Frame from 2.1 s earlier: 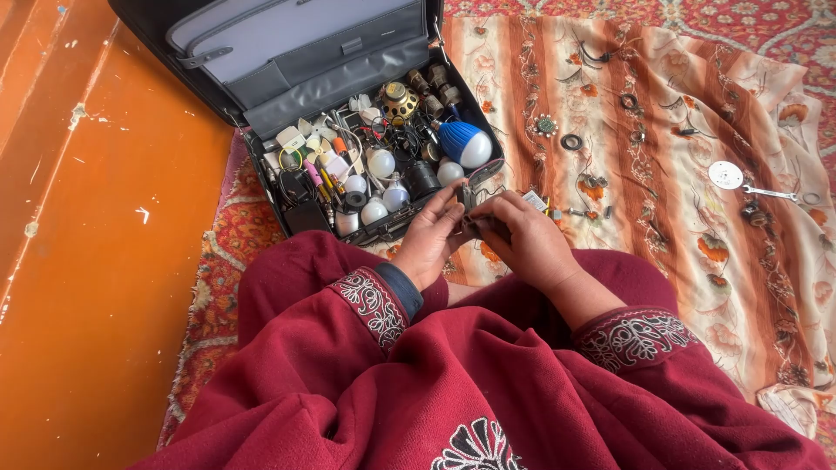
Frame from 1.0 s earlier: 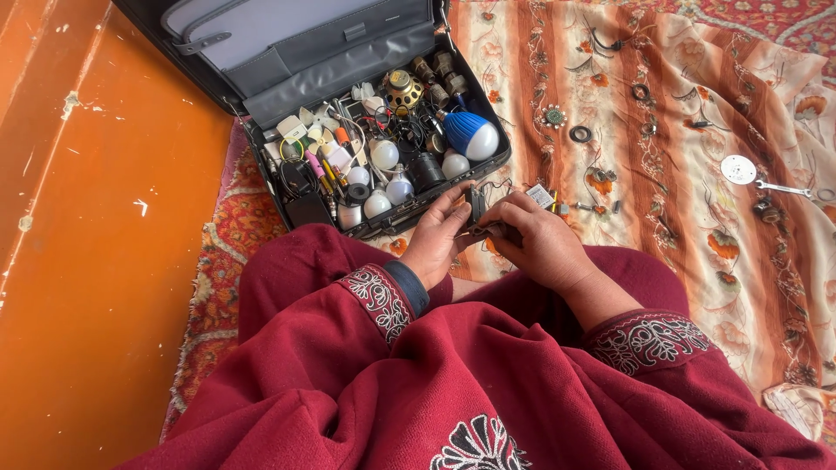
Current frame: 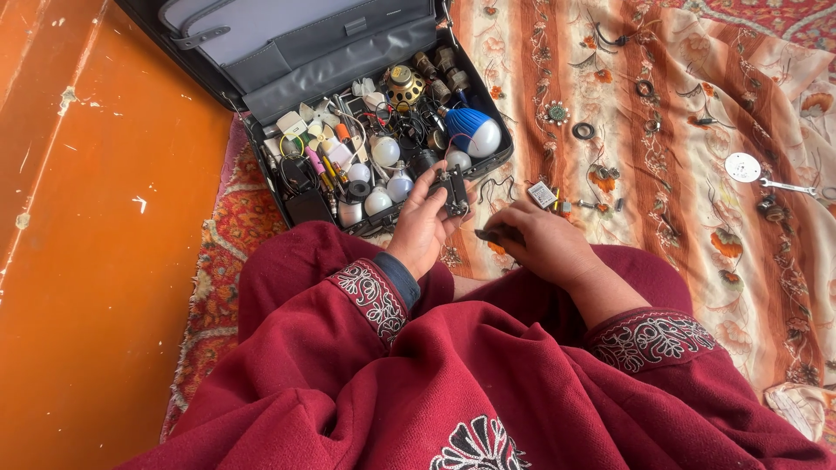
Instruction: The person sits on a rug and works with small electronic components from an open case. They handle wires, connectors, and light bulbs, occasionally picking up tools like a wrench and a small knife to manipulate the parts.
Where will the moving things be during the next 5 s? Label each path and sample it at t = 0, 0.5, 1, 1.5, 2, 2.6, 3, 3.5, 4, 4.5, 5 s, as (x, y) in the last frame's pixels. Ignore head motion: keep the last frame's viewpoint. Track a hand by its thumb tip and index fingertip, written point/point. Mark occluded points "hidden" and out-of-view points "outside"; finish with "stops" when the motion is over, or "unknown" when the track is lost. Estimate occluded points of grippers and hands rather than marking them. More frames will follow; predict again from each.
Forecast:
black battery holder with wires: (455, 192) (468, 215) (457, 214) (473, 213) (451, 204) (477, 210) (474, 210) (447, 198) (418, 122) (425, 66) hidden
brown cleaning cloth: (500, 235) (513, 206) (470, 244) (519, 213) (491, 240) (486, 233) (488, 236) (468, 244) stops
left hand: (445, 187)/(447, 163) (469, 197)/(477, 195) (451, 177)/(468, 208) (469, 194)/(483, 203) (443, 185)/(461, 185) (470, 207)/(484, 202) (468, 205)/(477, 195) (459, 195)/(446, 179) (431, 124)/(414, 115) (432, 82)/(417, 58) (419, 87)/(412, 64)
right hand: (498, 240)/(488, 225) (502, 206)/(497, 187) (480, 242)/(467, 237) (509, 205)/(505, 183) (485, 243)/(475, 229) (484, 235)/(478, 218) (484, 240)/(481, 225) (468, 223)/(472, 194) (436, 152)/(440, 134) (436, 89)/(443, 80) (433, 98)/(431, 84)

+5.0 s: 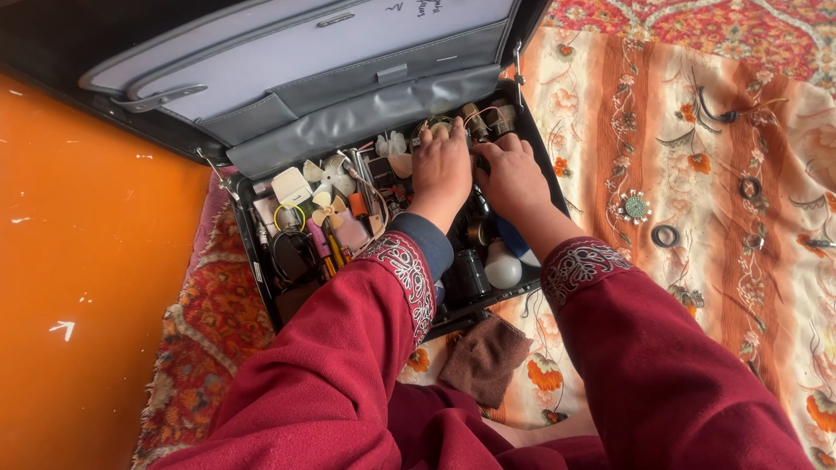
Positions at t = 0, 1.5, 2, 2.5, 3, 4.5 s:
brown cleaning cloth: (485, 359) (485, 359) (473, 365) (476, 354) (475, 363) (514, 372)
small white box with orange logo: hidden (468, 358) (461, 350) (463, 350) (459, 341) (487, 347)
left hand: (460, 151)/(454, 119) (465, 316)/(481, 312) (444, 314)/(466, 307) (460, 318)/(477, 313) (443, 303)/(468, 299) (488, 337)/(490, 312)
right hand: (478, 170)/(476, 150) (518, 357)/(514, 332) (491, 353)/(494, 350) (494, 363)/(493, 337) (486, 394)/(483, 365) (513, 358)/(511, 317)

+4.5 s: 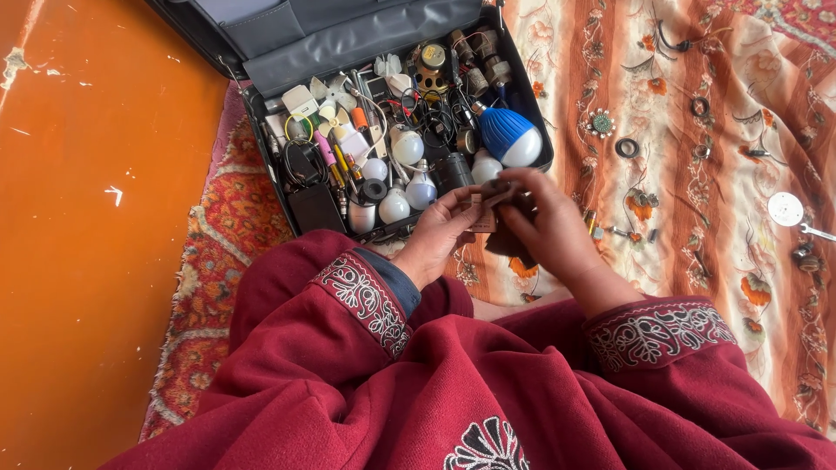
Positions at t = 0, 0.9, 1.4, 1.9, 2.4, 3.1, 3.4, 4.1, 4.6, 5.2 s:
brown cleaning cloth: (504, 219) (497, 224) (487, 264) (492, 233) (499, 241) (493, 273) (510, 228) (541, 223) (533, 239) (515, 230)
small white box with orange logo: (481, 213) (469, 221) (458, 203) (464, 206) (457, 201) (456, 199) (466, 206) (480, 205) (483, 211) (478, 204)
left hand: (481, 206)/(483, 188) (464, 191)/(487, 190) (452, 184)/(470, 171) (458, 186)/(480, 178) (440, 178)/(470, 175) (451, 182)/(466, 173) (457, 188)/(477, 184) (483, 193)/(488, 176) (493, 203)/(495, 189) (470, 195)/(460, 190)
right hand: (503, 210)/(501, 172) (489, 214)/(487, 185) (474, 260)/(461, 245) (481, 214)/(478, 186) (484, 228)/(479, 209) (476, 268)/(464, 250) (498, 210)/(499, 181) (531, 205)/(516, 181) (518, 221)/(505, 199) (509, 212)/(513, 187)

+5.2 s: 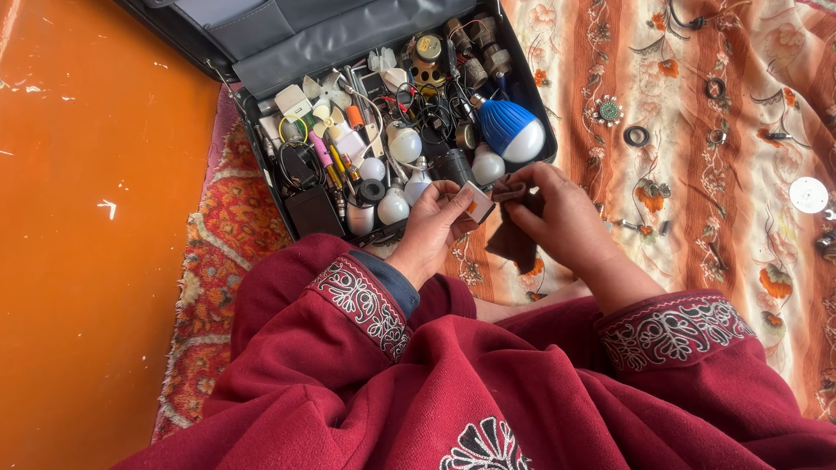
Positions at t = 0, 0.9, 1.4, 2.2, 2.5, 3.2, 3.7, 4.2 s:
brown cleaning cloth: (516, 227) (489, 230) (509, 286) (492, 274) stops
small white box with orange logo: (475, 202) (465, 196) (460, 189) (397, 100) (366, 75) (370, 71) (362, 76) (362, 76)
left hand: (469, 192)/(459, 187) (461, 186)/(456, 178) (450, 178)/(443, 173) (396, 102)/(396, 82) (365, 77)/(359, 61) (367, 75)/(363, 52) (462, 92)/(471, 86) (538, 206)/(550, 204)
right hand: (509, 209)/(512, 183) (489, 216)/(494, 186) (502, 278)/(491, 252) (411, 107)/(413, 92) (380, 91)/(375, 77) (395, 77)/(387, 60) (619, 185)/(614, 182) (583, 218)/(602, 222)

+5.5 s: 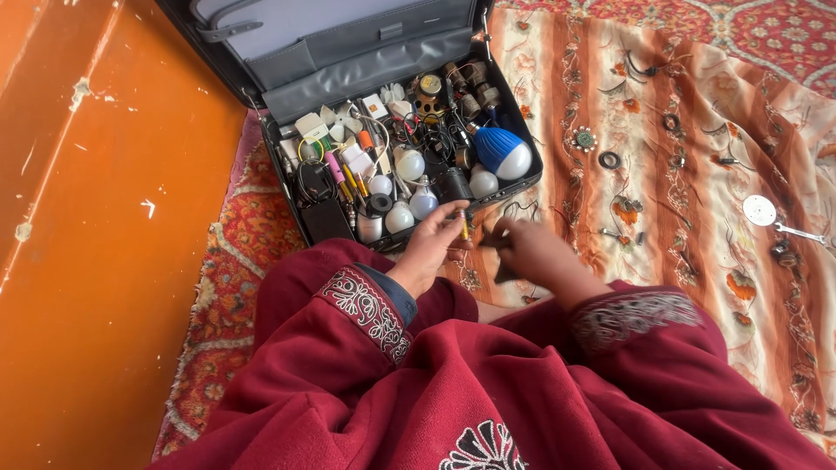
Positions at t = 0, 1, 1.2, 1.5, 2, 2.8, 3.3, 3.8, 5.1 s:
brown cleaning cloth: (504, 256) (515, 238) (507, 220) (493, 236) (510, 225) (492, 249) (495, 236) (516, 219) (505, 230)
small yellow connector plug: (464, 226) (465, 209) (478, 216) (471, 205) (467, 219) (455, 208) (468, 204) (474, 198) (463, 197)
left hand: (463, 220)/(466, 203) (463, 205)/(464, 185) (477, 215)/(482, 194) (466, 210)/(473, 187) (464, 209)/(472, 199) (454, 200)/(453, 186) (464, 206)/(467, 192) (477, 221)/(471, 182) (453, 198)/(453, 191)
right hand: (502, 252)/(499, 238) (508, 241)/(486, 221) (500, 212)/(491, 187) (491, 230)/(475, 207) (505, 222)/(486, 200) (490, 246)/(464, 236) (495, 229)/(479, 207) (515, 215)/(498, 192) (495, 222)/(486, 202)

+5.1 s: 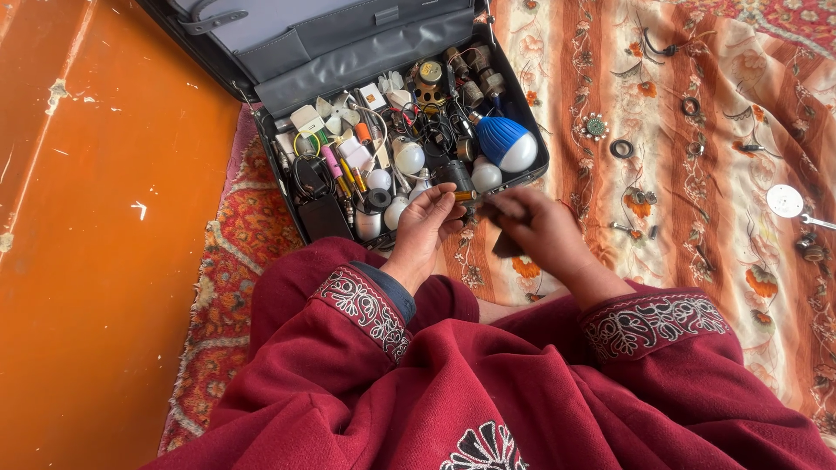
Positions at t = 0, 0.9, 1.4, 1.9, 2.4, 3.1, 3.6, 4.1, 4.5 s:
brown cleaning cloth: (507, 228) (499, 233) (507, 281) stops
small yellow connector plug: (462, 196) (466, 213) (468, 234) (379, 180) hidden hidden (335, 187) stops
thin black wire piece: (524, 203) (524, 203) (524, 203) (524, 203) (524, 203) (524, 203) (524, 203) (511, 204) (480, 222)
left hand: (452, 196)/(452, 188) (473, 209)/(477, 204) (469, 218)/(476, 210) (389, 185)/(388, 174) (329, 164)/(325, 151) (336, 165)/(335, 162) (465, 208)/(467, 205) (474, 234)/(475, 231) (486, 232)/(481, 216)
right hand: (494, 223)/(485, 202) (496, 228)/(481, 201) (469, 250)/(468, 226) (388, 205)/(387, 171) (350, 186)/(344, 168) (387, 174)/(375, 164) (566, 225)/(558, 219) (520, 228)/(517, 213) (483, 244)/(481, 212)

